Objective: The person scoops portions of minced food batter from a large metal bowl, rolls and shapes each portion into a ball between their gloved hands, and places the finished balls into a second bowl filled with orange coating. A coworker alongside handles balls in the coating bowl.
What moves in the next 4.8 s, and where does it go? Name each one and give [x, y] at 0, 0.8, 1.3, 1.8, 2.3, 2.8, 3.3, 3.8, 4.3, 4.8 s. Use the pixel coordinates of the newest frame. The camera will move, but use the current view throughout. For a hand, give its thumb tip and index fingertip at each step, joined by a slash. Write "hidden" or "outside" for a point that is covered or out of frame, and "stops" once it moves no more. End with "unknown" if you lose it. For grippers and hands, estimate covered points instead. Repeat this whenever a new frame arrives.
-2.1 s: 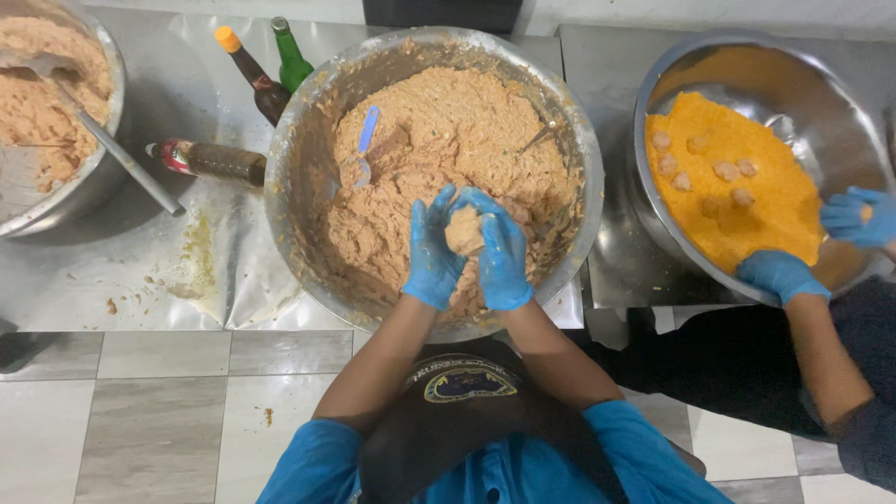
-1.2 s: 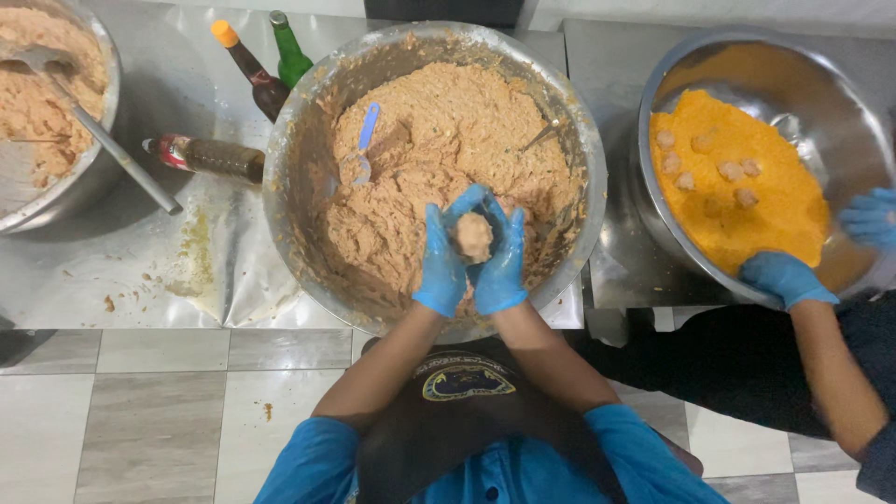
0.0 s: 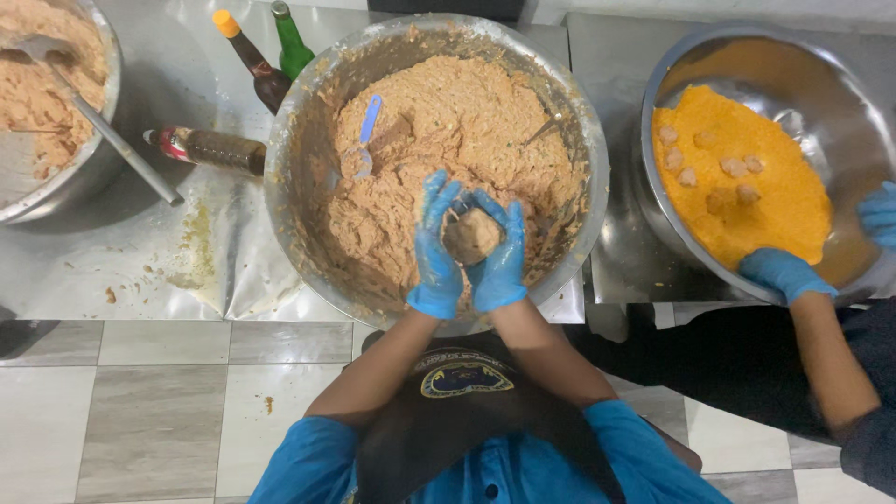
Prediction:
lump of minced batter: [473, 234] [456, 228] [444, 240] [461, 250] [471, 253] [496, 291] [495, 282] [471, 263] [467, 277] [466, 264]
left hand: [433, 222]/[451, 190] [405, 209]/[446, 189] [470, 239]/[457, 217] [486, 247]/[481, 237] [498, 253]/[492, 246] [508, 268]/[512, 264] [486, 250]/[509, 250] [469, 242]/[476, 231] [465, 262]/[465, 250] [463, 247]/[460, 237]
right hand: [517, 207]/[475, 195] [499, 230]/[468, 194] [554, 223]/[522, 200] [571, 219]/[533, 199] [568, 215]/[531, 197] [517, 209]/[471, 227] [508, 257]/[482, 232] [675, 187]/[671, 177] [716, 145]/[713, 150] [713, 74]/[731, 58]

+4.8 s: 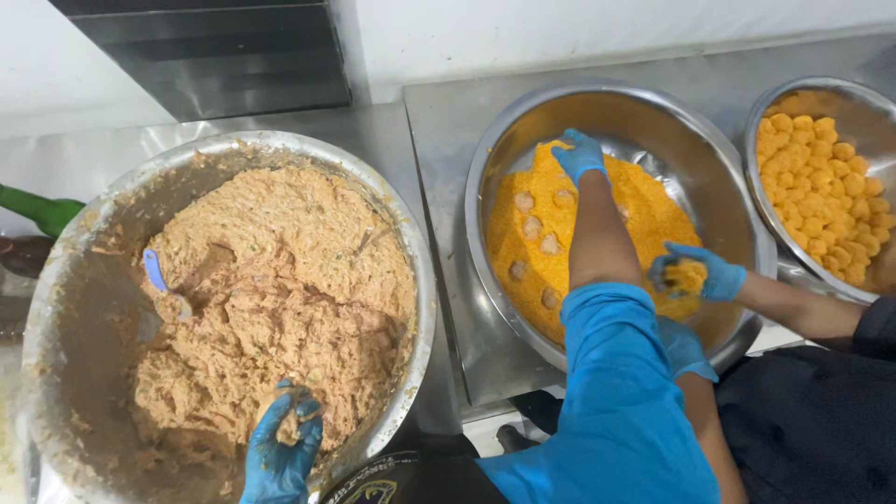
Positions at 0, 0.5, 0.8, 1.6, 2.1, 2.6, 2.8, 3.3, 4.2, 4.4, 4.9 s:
lump of minced batter: [291, 420] [308, 396] [314, 395] [245, 435] [267, 438] [313, 408] [332, 393] [373, 421] [333, 396] [322, 393] [322, 387]
small batter ball: hidden hidden hidden hidden hidden hidden hidden [367, 367] [530, 237] [609, 203] [604, 195]
left hand: [282, 402]/[285, 384] [304, 371]/[309, 358] [311, 375]/[322, 362] [275, 435]/[264, 424] [296, 431]/[279, 425] [334, 402]/[325, 390] [358, 393]/[359, 386] [386, 389]/[388, 381] [315, 361]/[348, 350] [309, 368]/[326, 360] [327, 370]/[326, 348]
right hand: [546, 140]/[562, 119] [597, 143]/[597, 127] [630, 174]/[605, 152] [365, 345]/[333, 318] [351, 369]/[321, 340] [361, 352]/[332, 334] [338, 351]/[313, 348] [355, 325]/[324, 374] [536, 204]/[524, 206] [629, 160]/[617, 178] [678, 133]/[674, 132]

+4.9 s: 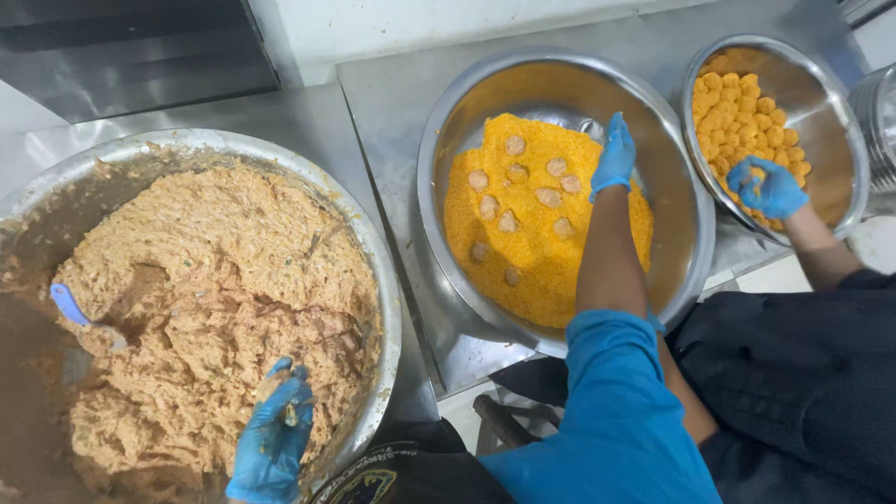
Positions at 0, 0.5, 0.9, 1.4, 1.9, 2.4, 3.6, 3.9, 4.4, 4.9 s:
lump of minced batter: [290, 403] [277, 409] [242, 449] [277, 477] [281, 452] [285, 420] hidden hidden hidden hidden
small batter ball: hidden hidden hidden [266, 413] [362, 349] [544, 230] [523, 264] stops
left hand: [292, 385]/[288, 361] [314, 400]/[289, 385] [277, 440]/[262, 433] [298, 450]/[298, 437] [278, 427]/[285, 423] [289, 396]/[280, 384] [266, 447]/[282, 404] [166, 462]/[205, 414] outside/[58, 478] outside/[78, 486]
right hand: [621, 102]/[617, 100] [574, 202]/[545, 182] [495, 288]/[455, 250] [278, 370]/[235, 403] [354, 341]/[340, 332] [527, 234]/[528, 229] [310, 372]/[295, 347] [263, 452]/[256, 433] [190, 440]/[177, 422] [215, 486]/[203, 460]

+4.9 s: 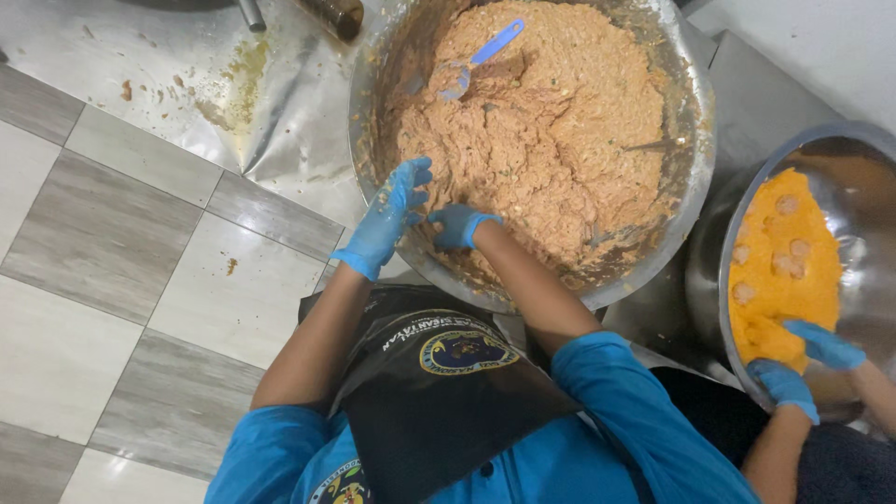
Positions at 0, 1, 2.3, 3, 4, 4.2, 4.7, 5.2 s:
lump of minced batter: hidden [478, 226] [527, 207] [531, 188] [549, 195] [530, 187] [549, 196] [564, 213]
left hand: [403, 174]/[425, 164] [467, 183]/[499, 201] [499, 169]/[505, 149] [514, 161]/[519, 140] [571, 183]/[567, 172] [527, 153]/[540, 153] [551, 169]/[552, 150] [566, 191]/[572, 170]
right hand: [438, 243]/[428, 220] [495, 231]/[476, 215] [560, 199]/[537, 179] [553, 172]/[544, 159] [566, 176]/[553, 166] [551, 183]/[547, 163] [566, 181]/[558, 163] [580, 192]/[555, 165]

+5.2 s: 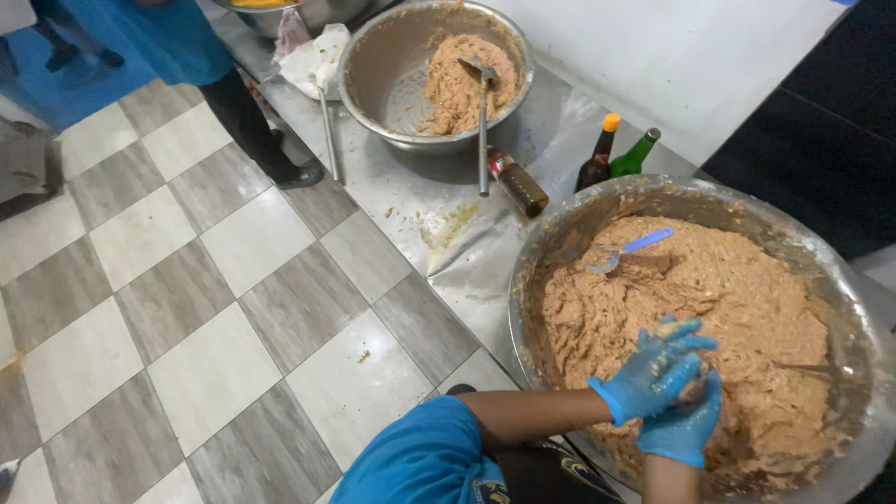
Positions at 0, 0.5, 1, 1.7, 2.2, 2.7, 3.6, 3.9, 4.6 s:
lump of minced batter: [689, 384] [656, 374] [621, 369] [630, 365] [636, 372] [646, 394] [636, 453] [672, 452] [682, 426]
small batter ball: hidden hidden hidden hidden hidden hidden [642, 404] [668, 402] hidden
left hand: [692, 358]/[703, 345] [649, 339]/[681, 359] [615, 331]/[641, 346] [627, 336]/[648, 346] [656, 387]/[656, 369] [667, 420]/[669, 406] [666, 452]/[673, 449] [683, 435]/[698, 440] [692, 413]/[703, 409]
right hand: [709, 369]/[686, 338] [726, 386]/[683, 354] [677, 389]/[679, 361] [716, 414]/[699, 379] [765, 447]/[733, 405] [801, 463]/[758, 414] [692, 392]/[633, 378] [700, 442]/[702, 396] outside

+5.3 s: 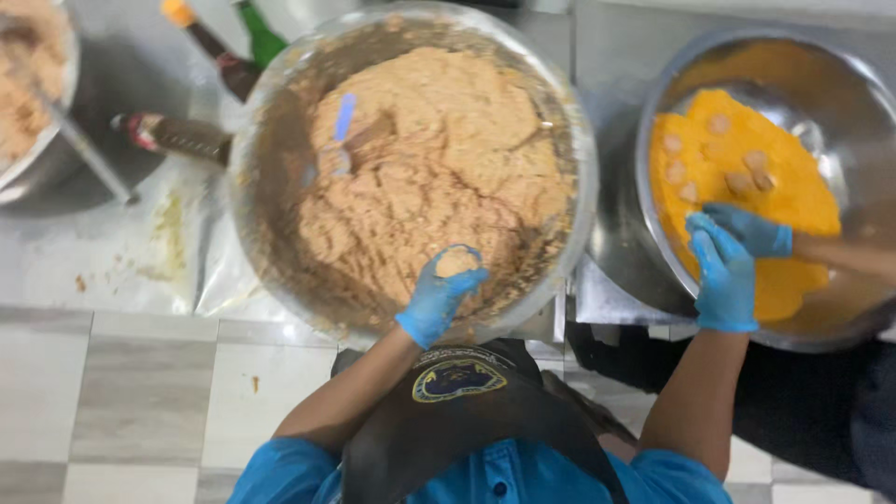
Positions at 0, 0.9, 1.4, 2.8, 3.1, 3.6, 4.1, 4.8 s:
lump of minced batter: [456, 263] [419, 280] [449, 318] [461, 275] [478, 258] [455, 264] [429, 274] [457, 302]
small batter ball: hidden hidden [454, 273] hidden [715, 219] stops
left hand: [480, 274]/[473, 258] [445, 289]/[441, 280] [467, 302]/[463, 288] [475, 279]/[473, 256] [501, 276]/[492, 245] [481, 272]/[471, 252] [458, 286]/[453, 282] [475, 281]/[474, 282]
right hand: [698, 236]/[692, 222] [562, 229]/[544, 208] [485, 234]/[450, 239] [709, 204]/[726, 187] [754, 186]/[768, 172] [666, 202]/[673, 176] [501, 234]/[485, 223] [552, 255]/[549, 234]

